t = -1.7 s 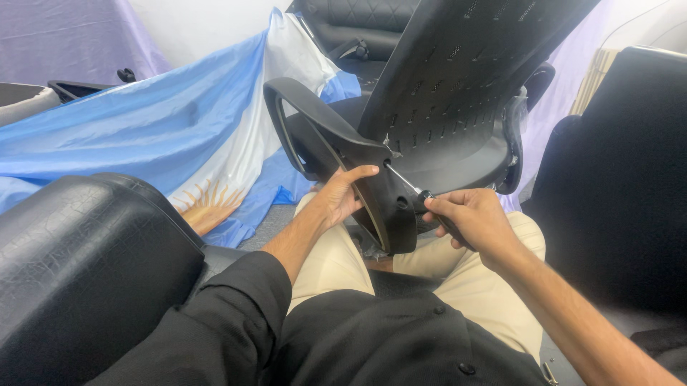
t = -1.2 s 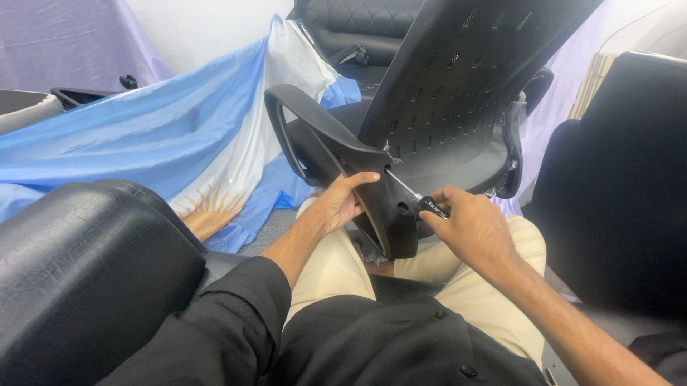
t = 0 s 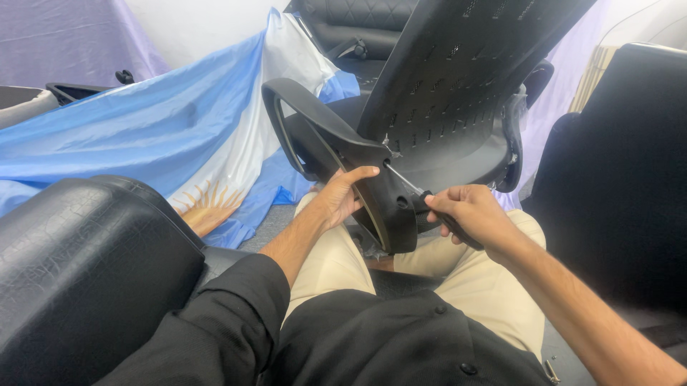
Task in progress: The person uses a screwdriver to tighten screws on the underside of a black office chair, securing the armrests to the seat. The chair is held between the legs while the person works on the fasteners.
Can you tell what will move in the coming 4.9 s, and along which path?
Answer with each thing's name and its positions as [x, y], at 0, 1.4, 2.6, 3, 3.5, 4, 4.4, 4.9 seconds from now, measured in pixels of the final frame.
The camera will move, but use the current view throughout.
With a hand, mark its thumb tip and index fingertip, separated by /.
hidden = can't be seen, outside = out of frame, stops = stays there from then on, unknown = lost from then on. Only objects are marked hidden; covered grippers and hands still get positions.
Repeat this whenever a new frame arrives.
black-handled screwdriver: [429, 202] [436, 206] [433, 197] [427, 202] [431, 209] [603, 310] [582, 369] [579, 354]
left hand: [375, 171]/[373, 161] [376, 172]/[371, 160] [374, 171]/[370, 160] [373, 170]/[373, 164] [372, 172]/[372, 166] [386, 194]/[379, 191] [385, 195]/[378, 193] [386, 200]/[380, 193]
right hand: [430, 199]/[432, 215] [421, 204]/[427, 210] [421, 195]/[432, 194] [415, 197]/[425, 222] [422, 190]/[413, 210] [575, 306]/[590, 310] [572, 377]/[591, 385] [545, 374]/[543, 372]

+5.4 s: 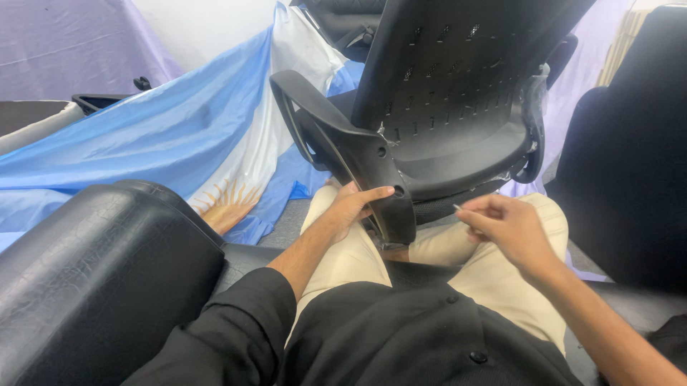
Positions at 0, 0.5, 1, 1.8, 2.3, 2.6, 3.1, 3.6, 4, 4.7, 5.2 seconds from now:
black office chair: [432, 103] [431, 105] [428, 105] [430, 104] [430, 105] [431, 104] [423, 109] [399, 110] [403, 111] [398, 110] [394, 106]
short metal screw: [457, 208] [395, 191] [394, 191] [394, 189] [393, 191] [415, 191] hidden hidden hidden hidden hidden
left hand: [389, 191]/[383, 184] [387, 191]/[383, 186] [387, 189]/[382, 183] [386, 190]/[383, 184] [387, 192]/[381, 186] [366, 185]/[362, 176] [313, 155]/[290, 153] [373, 170]/[343, 181] [374, 168]/[367, 180] [369, 164]/[365, 186] [360, 162]/[363, 181]
right hand: [465, 217]/[465, 217] [397, 198]/[402, 190] [402, 196]/[399, 192] [400, 191]/[398, 191] [400, 193]/[400, 193] [426, 200]/[425, 195] [598, 300]/[605, 304] [590, 373]/[592, 373] [570, 356]/[574, 357] [574, 249]/[563, 250] [519, 146]/[526, 166]

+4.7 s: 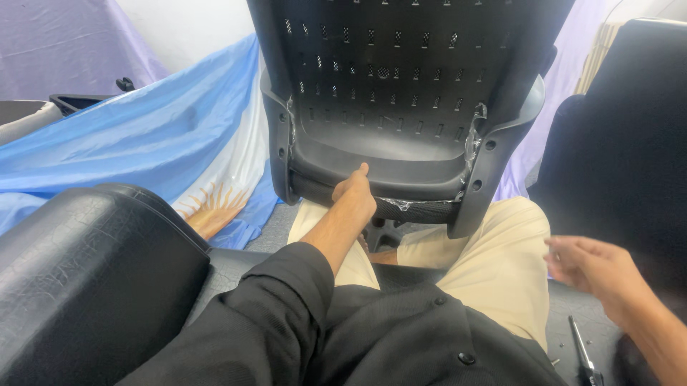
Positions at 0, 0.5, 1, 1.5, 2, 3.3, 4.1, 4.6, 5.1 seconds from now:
black office chair: [389, 110] [384, 106] [379, 103] [378, 102] [386, 102] hidden [391, 100] [392, 102] [399, 99]
long brass-colored bolt: hidden [510, 165] [486, 183] [479, 187] [503, 178] [487, 141] hidden hidden hidden
left hand: [360, 164]/[356, 186] [351, 162]/[353, 182] [414, 172]/[402, 190] [406, 168]/[408, 193] [409, 168]/[416, 194] unknown
right hand: [560, 247]/[550, 248] [506, 146]/[513, 166] [476, 164]/[488, 180] [471, 168]/[485, 184] [504, 182]/[498, 176] [486, 147]/[490, 142] [491, 144]/[499, 136] [493, 144]/[512, 132] [495, 143]/[517, 132]

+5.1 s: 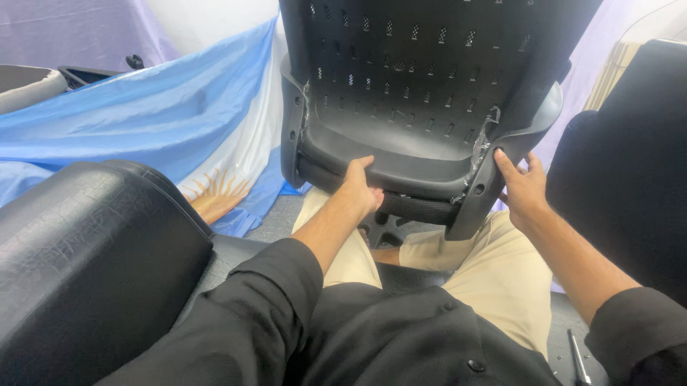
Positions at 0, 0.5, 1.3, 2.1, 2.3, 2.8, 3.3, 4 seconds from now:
black-handled screwdriver: [581, 369] [581, 369] [581, 369] [587, 371] [598, 373] [605, 281] [555, 184] [552, 177]
left hand: [367, 156]/[369, 182] [366, 168]/[381, 201] [393, 174]/[415, 207] [397, 175]/[411, 202] stops
right hand: [496, 156]/[518, 148] [513, 154]/[510, 151] [517, 153]/[520, 161] [572, 333]/[581, 345] [577, 336]/[587, 352] [601, 272]/[593, 290] [551, 186]/[549, 205] [543, 190]/[555, 193]

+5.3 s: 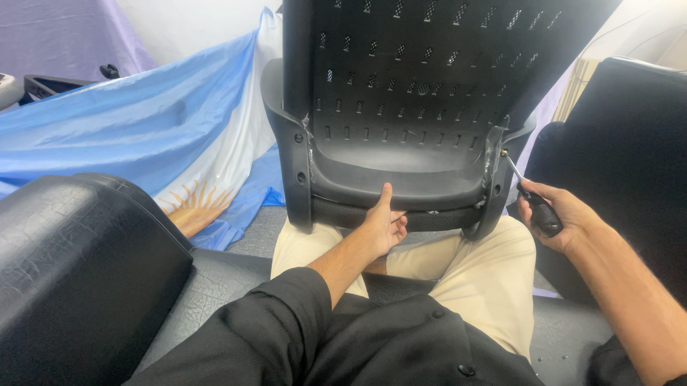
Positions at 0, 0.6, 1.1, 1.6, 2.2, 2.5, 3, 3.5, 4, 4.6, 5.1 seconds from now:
right hand: [527, 183]/[524, 194] [525, 185]/[518, 197] [522, 185]/[521, 195] [521, 181]/[519, 192] [512, 179]/[514, 189] [531, 175]/[507, 186] [531, 181]/[515, 193] [520, 179]/[521, 191] [523, 175]/[523, 189] [517, 180]/[518, 194] [530, 178]/[508, 192]

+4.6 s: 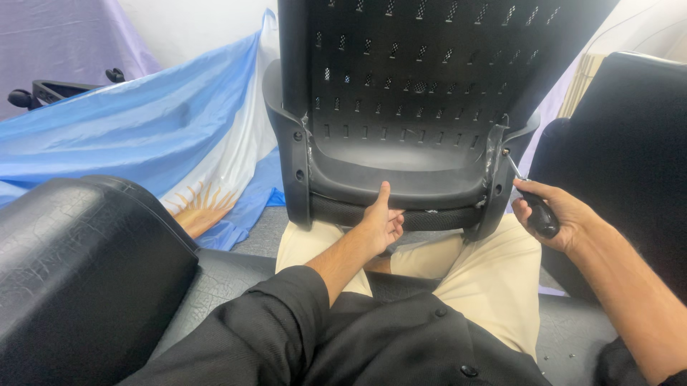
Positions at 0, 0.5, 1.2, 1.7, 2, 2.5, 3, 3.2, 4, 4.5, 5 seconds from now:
right hand: [519, 178]/[521, 192] [533, 175]/[511, 190] [521, 175]/[511, 191] [531, 175]/[511, 189] [519, 175]/[518, 186] [527, 172]/[515, 186] [529, 172]/[510, 185] [519, 174]/[517, 187] [517, 176]/[517, 185] [530, 178]/[505, 185] [524, 172]/[511, 186]

